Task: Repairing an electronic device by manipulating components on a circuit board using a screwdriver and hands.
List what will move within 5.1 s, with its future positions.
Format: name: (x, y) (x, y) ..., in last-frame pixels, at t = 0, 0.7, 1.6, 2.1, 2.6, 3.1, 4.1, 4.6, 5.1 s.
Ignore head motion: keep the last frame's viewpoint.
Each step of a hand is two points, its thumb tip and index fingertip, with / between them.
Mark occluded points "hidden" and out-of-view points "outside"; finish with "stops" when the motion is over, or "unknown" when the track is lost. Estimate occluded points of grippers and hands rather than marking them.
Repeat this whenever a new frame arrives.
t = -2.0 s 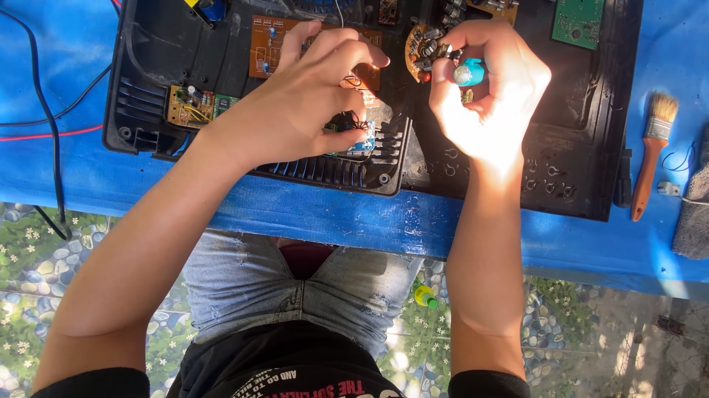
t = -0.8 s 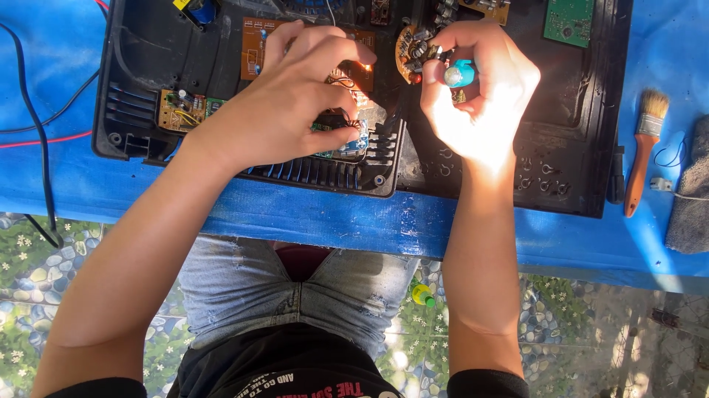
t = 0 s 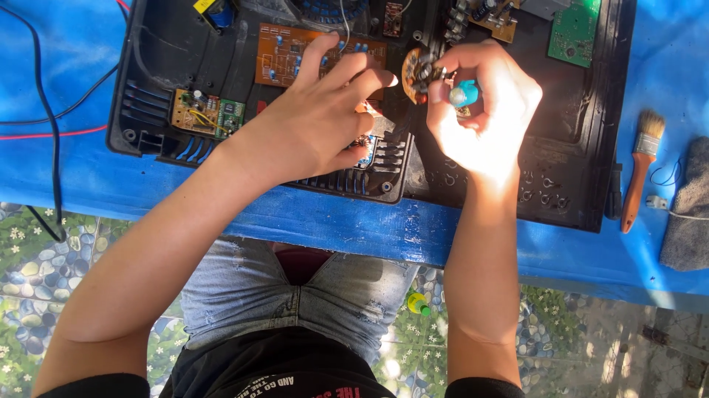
teal screwdriver: (464, 94) (409, 113) (405, 118) (472, 100) (488, 92) (423, 116) (455, 93) (459, 101) (391, 110)
round circuit board with potentiometer: (421, 75) (377, 113) (376, 116) (425, 84) (438, 60) (385, 114) (440, 81) (397, 97) (360, 111)
small reddish-brown circuit board: (368, 113) (342, 108) (363, 106) (373, 106) (371, 95) (371, 96) (367, 101) (370, 99) (321, 2)
left hand: (357, 155)/(356, 127) (317, 107)/(322, 106) (347, 82)/(349, 88) (362, 94)/(356, 97) (361, 90)/(356, 96) (355, 91)/(352, 100) (344, 100)/(350, 96) (355, 98)/(349, 100) (295, 37)/(296, 20)
right hand: (438, 87)/(444, 70) (396, 116)/(394, 96) (387, 122)/(396, 104) (435, 97)/(449, 77) (445, 83)/(459, 58) (396, 122)/(402, 105) (426, 79)/(433, 75) (428, 84)/(433, 81) (371, 118)/(378, 100)

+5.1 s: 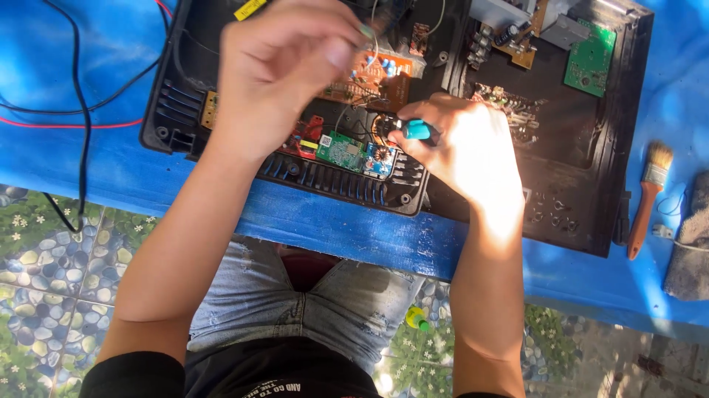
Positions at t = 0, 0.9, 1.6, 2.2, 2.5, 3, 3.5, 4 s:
teal screwdriver: (417, 129) (466, 116) (469, 118) (468, 119) (468, 119) (469, 119) (444, 134) (438, 143)
round circuit board with potentiometer: (387, 128) (421, 86) (424, 85) (423, 88) (422, 87) (425, 86) (402, 85) (397, 104)
small reddish-brown circuit board: (374, 27) (166, 58) (220, 50) (225, 59) (227, 57) (224, 51) stops
left hand: (345, 56)/(348, 41) (150, 71)/(137, 72) (206, 31)/(206, 23) (221, 29)/(213, 33) (219, 33)/(217, 38) (213, 29)/(214, 44) (126, 126)/(133, 116) (136, 147)/(135, 129)
right hand: (397, 136)/(405, 119) (430, 107)/(446, 81) (431, 101)/(448, 77) (428, 102)/(446, 80) (428, 102)/(446, 79) (431, 103)/(447, 80) (415, 102)/(425, 78) (398, 114)/(417, 98)

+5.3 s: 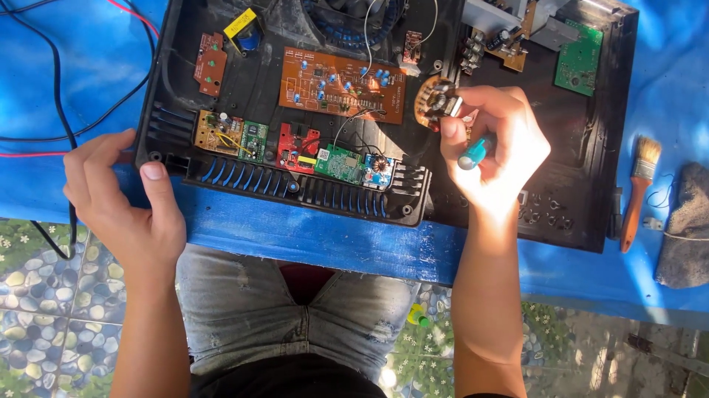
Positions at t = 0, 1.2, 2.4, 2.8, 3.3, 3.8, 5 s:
teal screwdriver: (474, 154) (476, 164) (501, 153) (428, 139) (278, 90) (271, 84) hidden
round circuit board with potentiometer: (436, 103) (442, 102) (470, 94) (369, 94) (236, 85) (238, 84) (276, 111)
left hand: (156, 157)/(134, 135) (305, 97)/(320, 73) (305, 42)/(321, 29) outside (58, 172)/(36, 146) (63, 179)/(42, 147) (143, 157)/(108, 126)
right hand: (444, 111)/(464, 92) (447, 117)/(473, 103) (484, 105)/(499, 91) (394, 112)/(400, 82) (302, 85)/(262, 64) (279, 83)/(273, 69) outside/(708, 340)

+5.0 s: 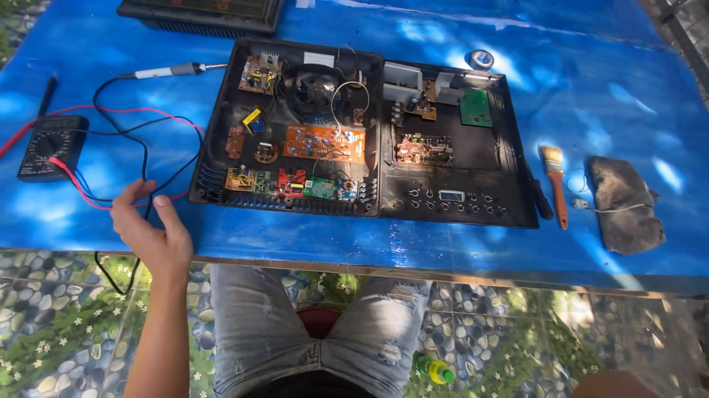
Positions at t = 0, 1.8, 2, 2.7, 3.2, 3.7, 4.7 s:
teal screwdriver: hidden hidden hidden (459, 175) (386, 104) (353, 106) (341, 122)
left hand: (162, 199)/(142, 181) (135, 208)/(100, 191) (142, 206)/(110, 187) (143, 222)/(107, 204) (135, 186)/(111, 162) (250, 112)/(255, 108) (274, 158)/(282, 139)

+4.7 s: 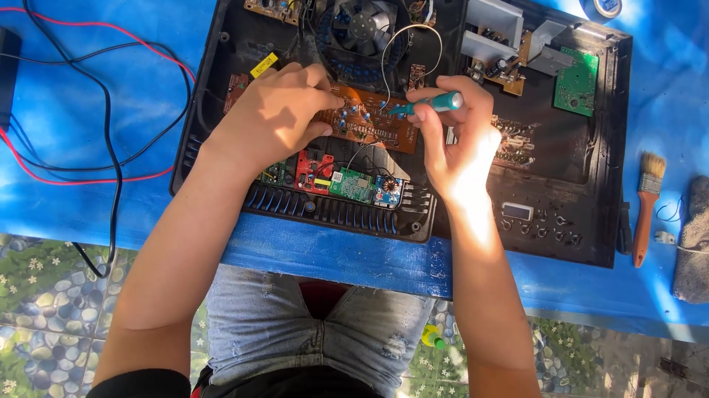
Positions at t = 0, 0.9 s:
teal screwdriver: (430, 105) outside
left hand: (319, 128)/(335, 104) (363, 106)/(364, 70)
right hand: (418, 108)/(446, 83) outside

